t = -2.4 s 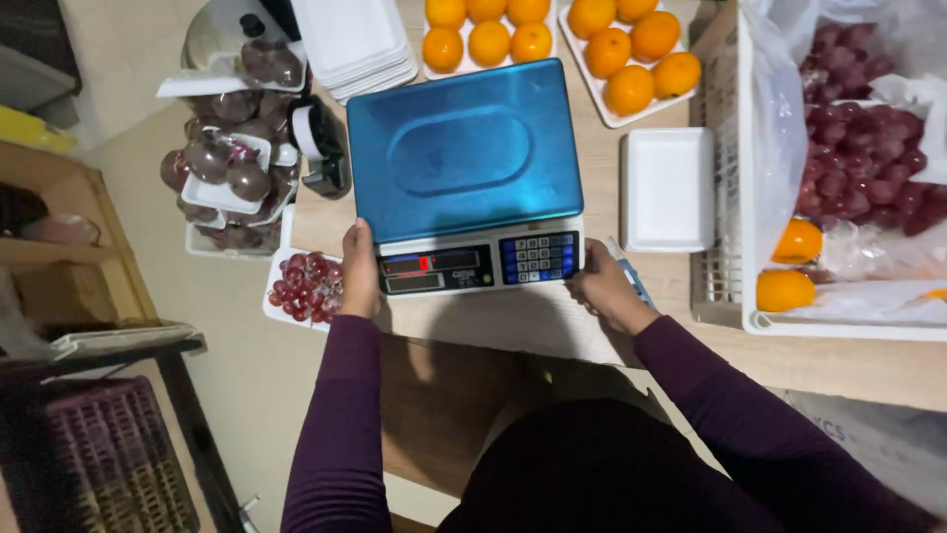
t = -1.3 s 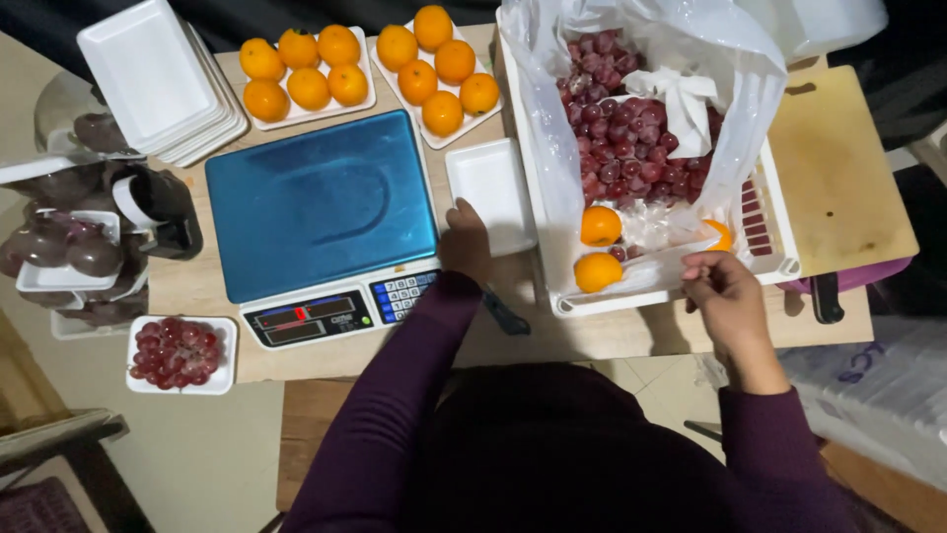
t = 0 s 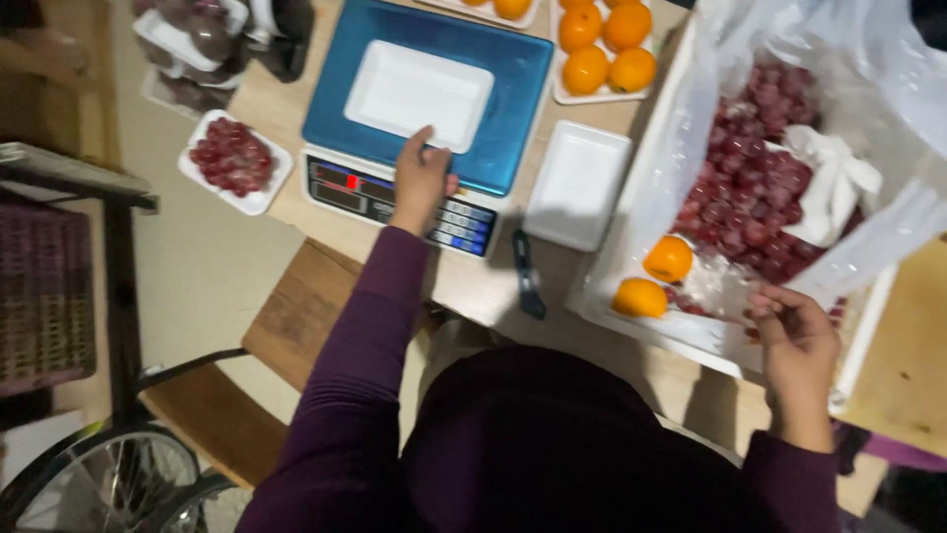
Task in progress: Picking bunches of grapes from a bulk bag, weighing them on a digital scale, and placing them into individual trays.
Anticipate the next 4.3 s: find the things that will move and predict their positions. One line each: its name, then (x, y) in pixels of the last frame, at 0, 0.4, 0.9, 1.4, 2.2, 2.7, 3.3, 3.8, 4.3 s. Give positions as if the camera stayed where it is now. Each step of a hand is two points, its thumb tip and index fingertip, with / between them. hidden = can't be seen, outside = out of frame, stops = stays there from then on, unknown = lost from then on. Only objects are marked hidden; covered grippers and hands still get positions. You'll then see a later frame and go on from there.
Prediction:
large white plastic bag: (792, 170) (792, 170) (809, 161) (796, 173) (809, 172) (797, 170) (772, 163) (795, 154) (801, 160)
crumpled white paper liner: (826, 181) (826, 181) (826, 181) (826, 181) (862, 162) (892, 177) (825, 177) (858, 177) (858, 177)
left hand: (444, 150)/(432, 129) (462, 140)/(443, 111) (661, 188)/(672, 168) (618, 198)/(627, 179) (690, 205)/(708, 186) (728, 134)/(740, 114) (706, 128)/(704, 116) (727, 96)/(731, 81) (694, 155)/(688, 144)
right hand: (761, 307)/(767, 291) (821, 287)/(813, 278) (879, 183)/(894, 154) (793, 187)/(792, 167) (813, 195)/(821, 178) (914, 200)/(946, 173) (855, 173)/(854, 175) (727, 176)/(753, 150) (734, 195)/(757, 174)

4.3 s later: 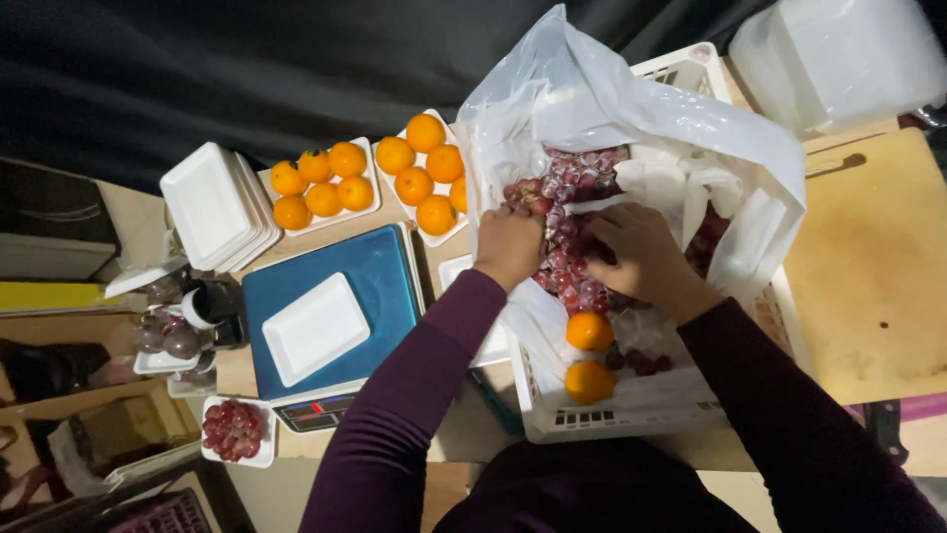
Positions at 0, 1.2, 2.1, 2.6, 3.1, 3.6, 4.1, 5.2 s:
large white plastic bag: (629, 192) (619, 192) (640, 170) stops
small sprig of red grapes: hidden (571, 242) (510, 273) (437, 291) (443, 294) (449, 289) (450, 290) (419, 307)
left hand: (544, 237)/(536, 228) (536, 241)/(534, 224) (459, 304)/(479, 275) (349, 347)/(344, 293) (333, 354)/(346, 315) (365, 372)/(343, 342) (405, 372)/(388, 358) (375, 344)/(375, 298)
right hand: (587, 261)/(591, 236) (577, 291)/(593, 269) (504, 307)/(500, 308) (443, 349)/(396, 342) (449, 336)/(393, 344) (447, 337)/(387, 336) (460, 318)/(432, 321) (431, 388)/(409, 339)

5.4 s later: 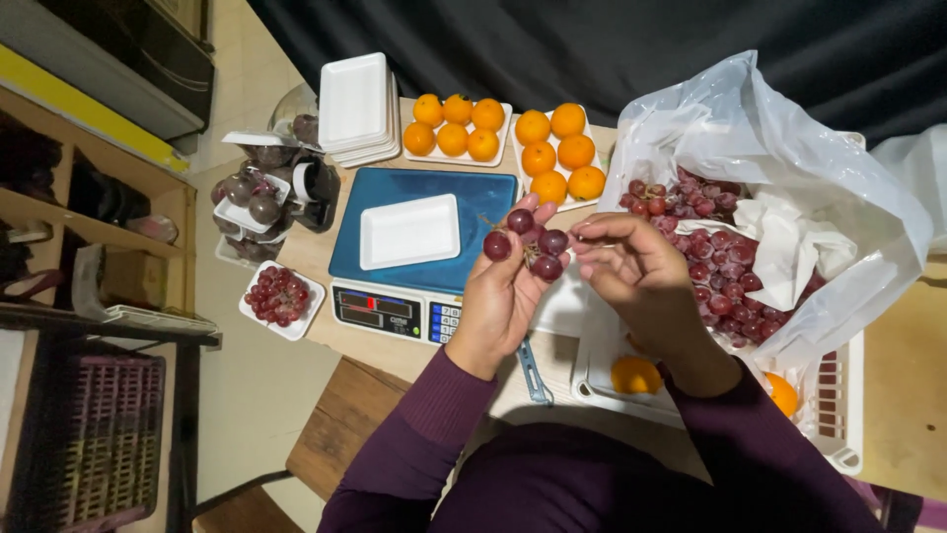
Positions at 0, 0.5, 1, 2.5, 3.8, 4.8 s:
large white plastic bag: (762, 219) (762, 219) (762, 219) (762, 219) (762, 219) (746, 253)
small sprig of red grapes: (531, 244) (532, 255) (533, 264) (403, 227) stops
left hand: (517, 233)/(531, 199) (518, 236)/(540, 201) (528, 250)/(545, 221) (344, 244)/(349, 236) (446, 320)/(448, 313) (603, 334)/(603, 331)
right hand: (578, 269)/(584, 231) (557, 273)/(562, 247) (567, 267)/(569, 245) (713, 332)/(713, 323) (517, 377)/(523, 358) (651, 301)/(663, 276)

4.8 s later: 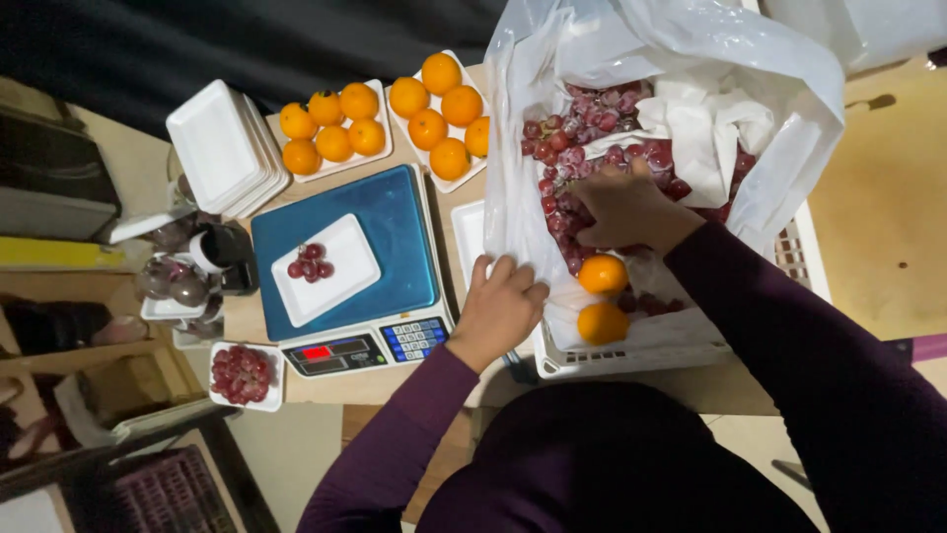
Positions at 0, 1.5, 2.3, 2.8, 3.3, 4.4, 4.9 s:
medium bunch of red grapes: (550, 141) (550, 141) (550, 141) (550, 141) (550, 141) (557, 155) (543, 161)
left hand: (541, 296)/(540, 293) (518, 320)/(512, 316) (519, 323)/(512, 315) (546, 254)/(542, 238) (550, 231)/(555, 226) (544, 203)/(545, 210) (524, 174)/(528, 179)
right hand: (581, 237)/(585, 205) (560, 232)/(563, 231) (603, 196)/(593, 191) (621, 192)/(615, 189) (634, 194)/(626, 188) (661, 205)/(646, 199) (654, 208)/(639, 199)

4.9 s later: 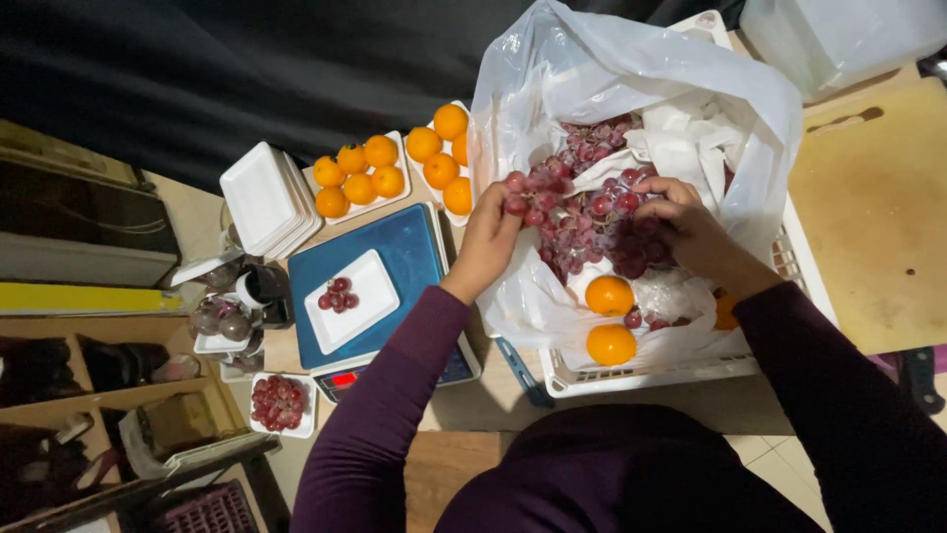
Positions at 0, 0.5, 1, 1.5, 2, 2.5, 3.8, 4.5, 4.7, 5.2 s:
medium bunch of red grapes: (539, 191) (491, 191) (508, 188) (448, 220) (442, 225) (411, 206) (454, 252) (445, 267) (432, 252) (444, 227)
large bunch of red grapes: (604, 228) (601, 238) (562, 260) (533, 253) (531, 264) (558, 260) (540, 299) stops
left hand: (518, 202)/(521, 207) (467, 187)/(478, 172) (484, 184)/(495, 178) (441, 217)/(440, 227) (433, 224)/(433, 233) (393, 203)/(395, 216) (411, 276)/(411, 260) (380, 275)/(392, 265) (369, 270)/(379, 259) (341, 282)/(371, 252)
right hand: (652, 228)/(636, 220) (652, 240)/(637, 237) (564, 246)/(567, 243) (541, 241)/(542, 241) (536, 251)/(532, 250) (558, 232)/(545, 230) (466, 238)/(444, 210) (477, 232)/(473, 237) (475, 290)/(472, 280) (470, 205)/(461, 213)

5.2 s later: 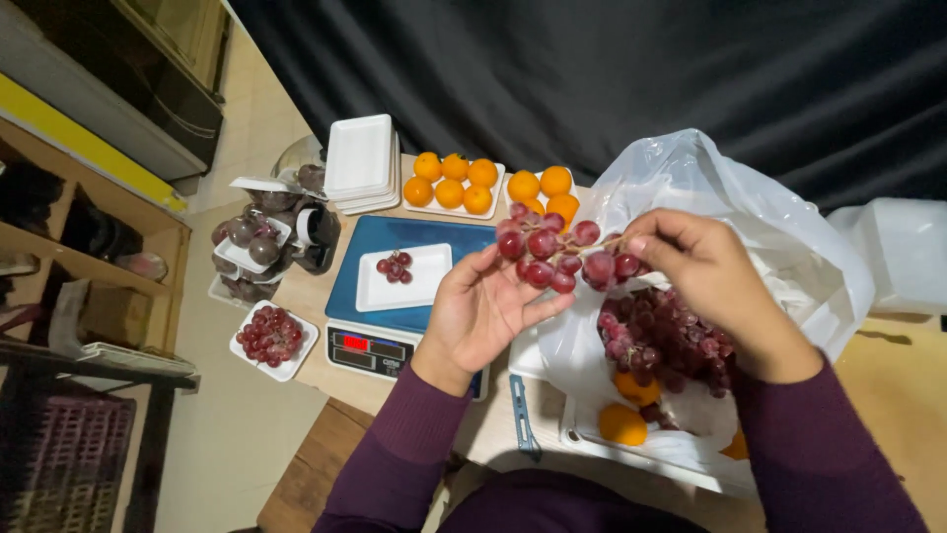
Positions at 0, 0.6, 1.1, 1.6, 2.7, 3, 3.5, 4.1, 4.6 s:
medium bunch of red grapes: (562, 252) (646, 245) (607, 242) (597, 245) (580, 241) (586, 249) (584, 262) (526, 269) (445, 265)
left hand: (495, 245)/(534, 235) (537, 267)/(544, 202) (531, 218)/(584, 222) (524, 221)/(579, 223) (519, 232)/(570, 235) (512, 229)/(567, 234) (502, 224)/(561, 232) (482, 264)/(510, 252) (388, 271)/(389, 251)
right hand: (629, 240)/(618, 242) (680, 191)/(661, 206) (644, 199)/(624, 202) (633, 205)/(614, 209) (633, 207)/(617, 220) (635, 210)/(617, 214) (634, 226)/(616, 227) (554, 249)/(547, 250) (460, 239)/(454, 242)

